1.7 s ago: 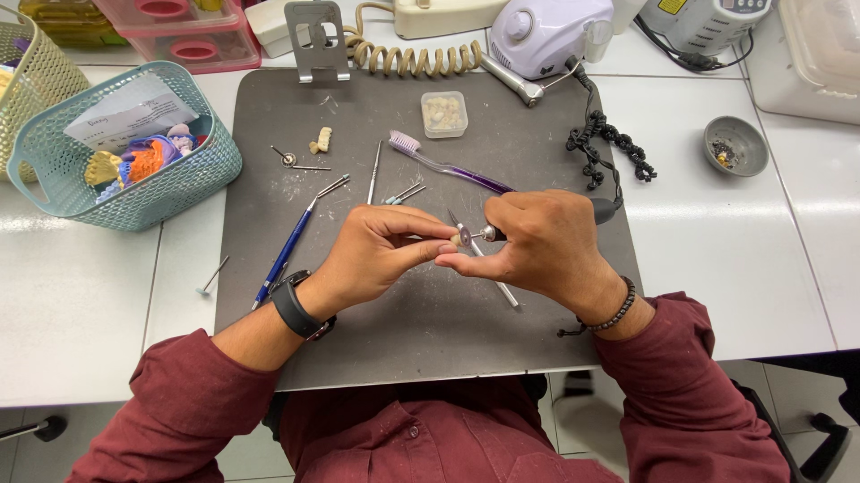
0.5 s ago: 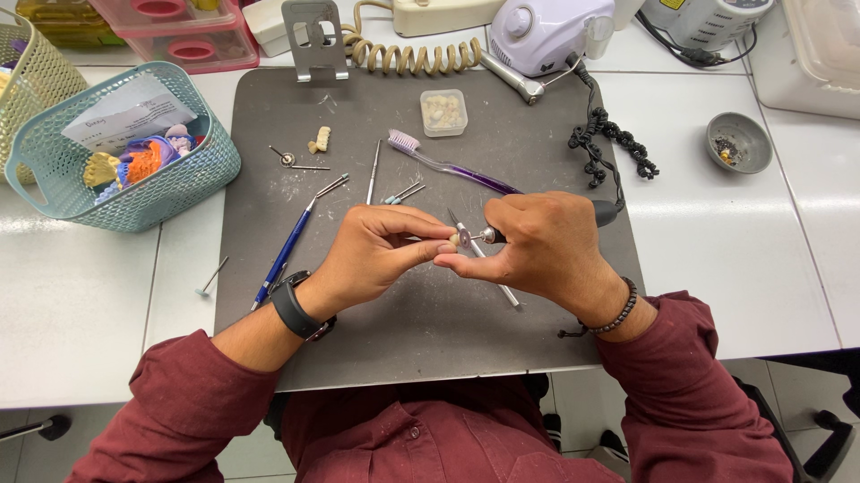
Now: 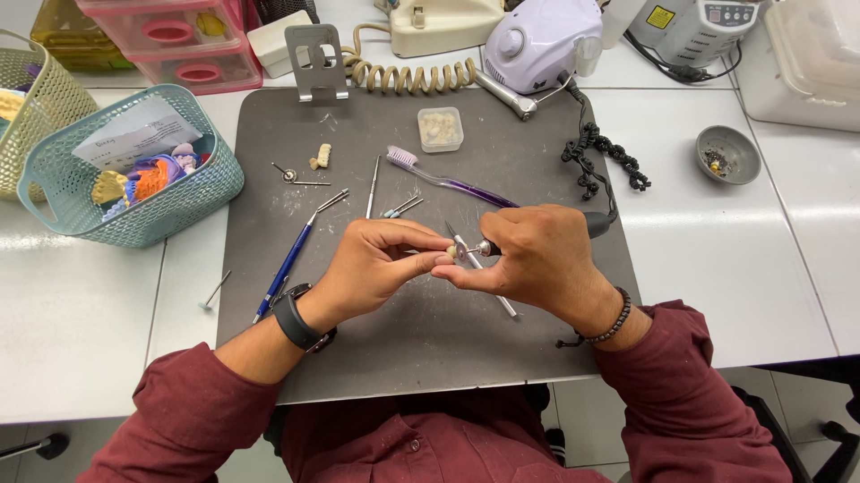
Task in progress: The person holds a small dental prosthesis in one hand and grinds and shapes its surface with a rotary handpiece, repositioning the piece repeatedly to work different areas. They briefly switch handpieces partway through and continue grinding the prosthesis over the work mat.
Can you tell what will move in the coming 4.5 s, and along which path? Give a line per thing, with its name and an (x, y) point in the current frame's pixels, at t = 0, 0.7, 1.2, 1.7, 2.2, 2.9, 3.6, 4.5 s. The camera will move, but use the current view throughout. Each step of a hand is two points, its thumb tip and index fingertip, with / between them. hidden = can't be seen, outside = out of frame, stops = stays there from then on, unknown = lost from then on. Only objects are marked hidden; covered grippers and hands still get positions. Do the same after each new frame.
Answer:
small ivory dental prosthesis: (451, 252) (450, 252) (450, 249) (451, 251) (450, 241) (445, 241) stops
black rotary handpiece: (540, 236) (540, 235) (539, 235) (538, 237) (521, 245) (510, 252) (506, 243) (500, 248)
cutting disc bur: (465, 251) (464, 249) (463, 248) (463, 252) (473, 260) (496, 260) (487, 243) (483, 253)
left hand: (439, 258)/(449, 242) (438, 260)/(449, 244) (441, 258)/(450, 241) (441, 261)/(450, 243) (432, 247)/(444, 226) (435, 253)/(443, 233) (434, 250)/(442, 211) (435, 249)/(437, 184)
right hand: (439, 273)/(516, 256) (437, 277)/(515, 260) (442, 267)/(512, 257) (439, 270)/(511, 261) (443, 268)/(509, 258) (454, 250)/(452, 227) (455, 245)/(455, 226) (457, 245)/(460, 227)

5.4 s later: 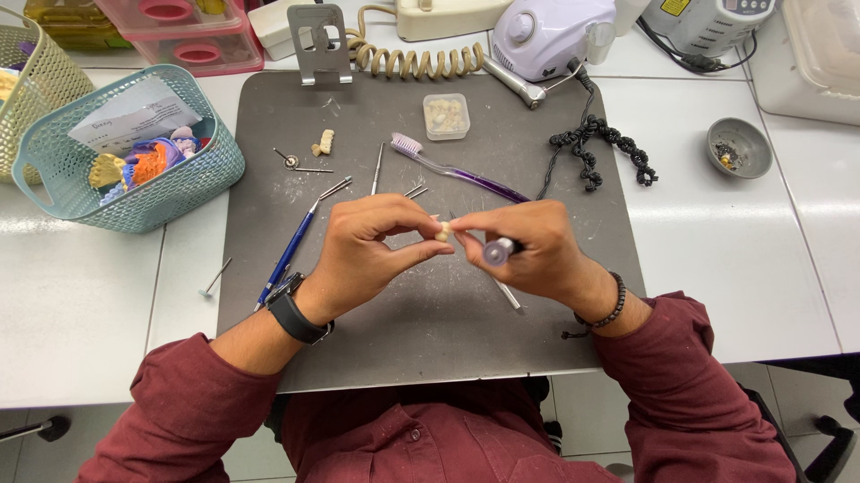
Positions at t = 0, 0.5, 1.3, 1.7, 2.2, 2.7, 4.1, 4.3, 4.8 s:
small ivory dental prosthesis: (443, 231) (449, 227) (459, 221) (453, 232) (444, 227) (446, 232) (453, 252) stops
black rotary handpiece: (511, 247) (516, 205) (514, 213) (508, 229) (548, 197) (507, 231) (527, 232) (529, 232) (539, 230)
cutting disc bur: (494, 252) (489, 198) (492, 205) (489, 223) (538, 178) (488, 226) (468, 240) stops
left hand: (444, 247)/(440, 229) (438, 238)/(445, 223) (448, 247)/(460, 213) (445, 239)/(446, 219) (438, 239)/(433, 228) (440, 242)/(441, 218) (447, 264)/(450, 241) stops
right hand: (461, 238)/(455, 224) (482, 204)/(491, 191) (473, 226)/(472, 214) (464, 245)/(465, 230) (493, 200)/(497, 186) (459, 246)/(454, 224) (442, 277)/(501, 250) (442, 278)/(501, 249) (444, 283)/(509, 251)

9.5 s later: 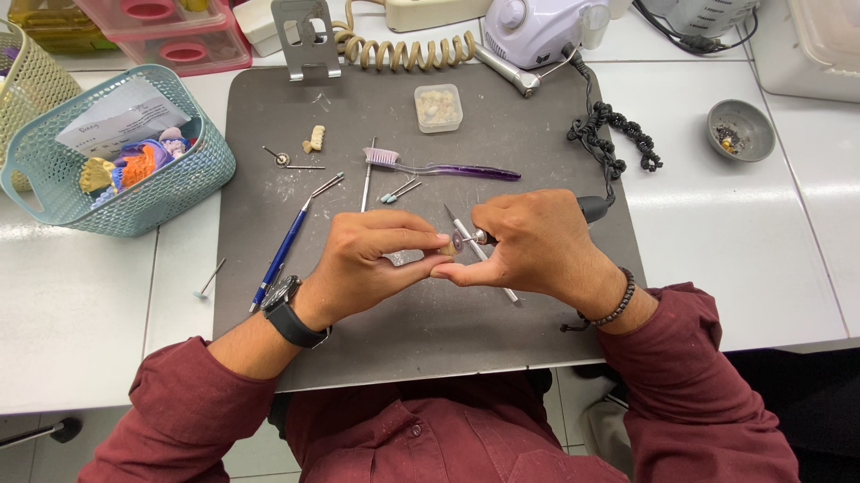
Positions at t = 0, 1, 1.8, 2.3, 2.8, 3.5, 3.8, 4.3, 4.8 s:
small ivory dental prosthesis: (446, 250) (445, 242) (448, 249) (447, 252) (446, 244) (445, 240) (448, 236) (422, 235) (422, 235)
black rotary handpiece: (537, 223) (517, 246) (537, 221) (535, 225) (517, 233) (518, 242) (516, 236) (511, 159) (505, 160)
cutting disc bur: (461, 240) (505, 260) (465, 241) (461, 244) (490, 239) (509, 254) (506, 241) (486, 112) (476, 103)
left hand: (441, 260)/(446, 240) (438, 252)/(440, 226) (442, 257)/(440, 238) (443, 261)/(442, 249) (441, 256)/(438, 236) (440, 248)/(437, 230) (438, 243)/(435, 229) (414, 217)/(404, 213) outside/(430, 467)
right hand: (440, 276)/(507, 245) (457, 263)/(457, 233) (440, 277)/(506, 240) (438, 284)/(507, 247) (464, 253)/(509, 238) (463, 254)/(459, 231) (466, 247)/(464, 225) (486, 172)/(498, 155) (486, 170)/(505, 134)

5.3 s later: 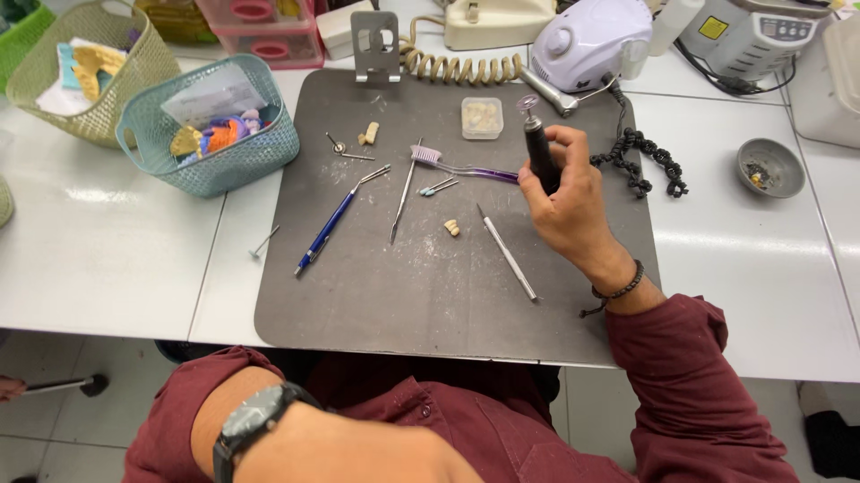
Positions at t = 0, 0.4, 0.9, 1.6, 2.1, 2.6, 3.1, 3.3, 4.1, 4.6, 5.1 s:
black rotary handpiece: (543, 160) (528, 188) (548, 165) (511, 167) (511, 162) (542, 143) (550, 137) (549, 138) (500, 165) (491, 178) (495, 172)
cutting disc bur: (528, 103) (507, 132) (528, 106) (438, 150) (382, 178) stops
thin metal bur: (357, 157) (357, 157) (357, 157) (357, 157) (357, 157) (357, 157) (357, 157) (357, 157) (435, 84) (441, 117) (454, 115)
left hand: outside (516, 208)/(506, 159) (595, 156)/(591, 177) (364, 151)/(377, 133) (369, 158)/(379, 158) (219, 125)/(209, 108) (359, 320)/(352, 300) (373, 280)/(366, 270) (416, 71)/(423, 63) (419, 103)/(425, 93) (463, 153)/(465, 91)
right hand: (524, 169)/(546, 136) (505, 201)/(555, 150) (525, 200)/(532, 178) (493, 212)/(511, 216) (491, 206)/(507, 212) (513, 186)/(528, 196) (520, 180)/(534, 190) (519, 180)/(533, 190) (479, 201)/(498, 208) (474, 212)/(487, 214) (479, 209)/(491, 213)

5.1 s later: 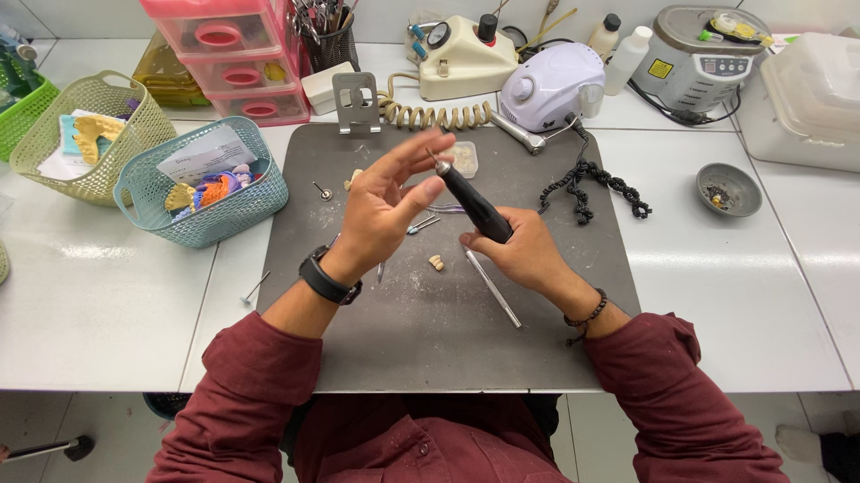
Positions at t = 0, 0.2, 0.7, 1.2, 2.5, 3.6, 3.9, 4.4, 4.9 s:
small ivory dental prosthesis: (435, 263) (435, 263) (436, 264) (436, 264) hidden (459, 249) (458, 252) hidden hidden
black rotary handpiece: (477, 207) (479, 236) (481, 212) (598, 172) (483, 283) (537, 259) (535, 257) stops
thin metal bur: (433, 157) (439, 188) (475, 308) (510, 183) (432, 205) (470, 187) stops
left hand: (443, 191)/(440, 136) (478, 242)/(496, 216) (473, 235)/(501, 228) (444, 268)/(447, 256) (505, 233)/(502, 226) (450, 261)/(457, 242) (434, 256)/(461, 232) stops
right hand: (464, 242)/(477, 246) (465, 274)/(480, 272) (500, 199)/(471, 219) (568, 167)/(560, 167) (439, 294)/(455, 266) (474, 248)/(484, 223) (473, 252)/(481, 221) stops

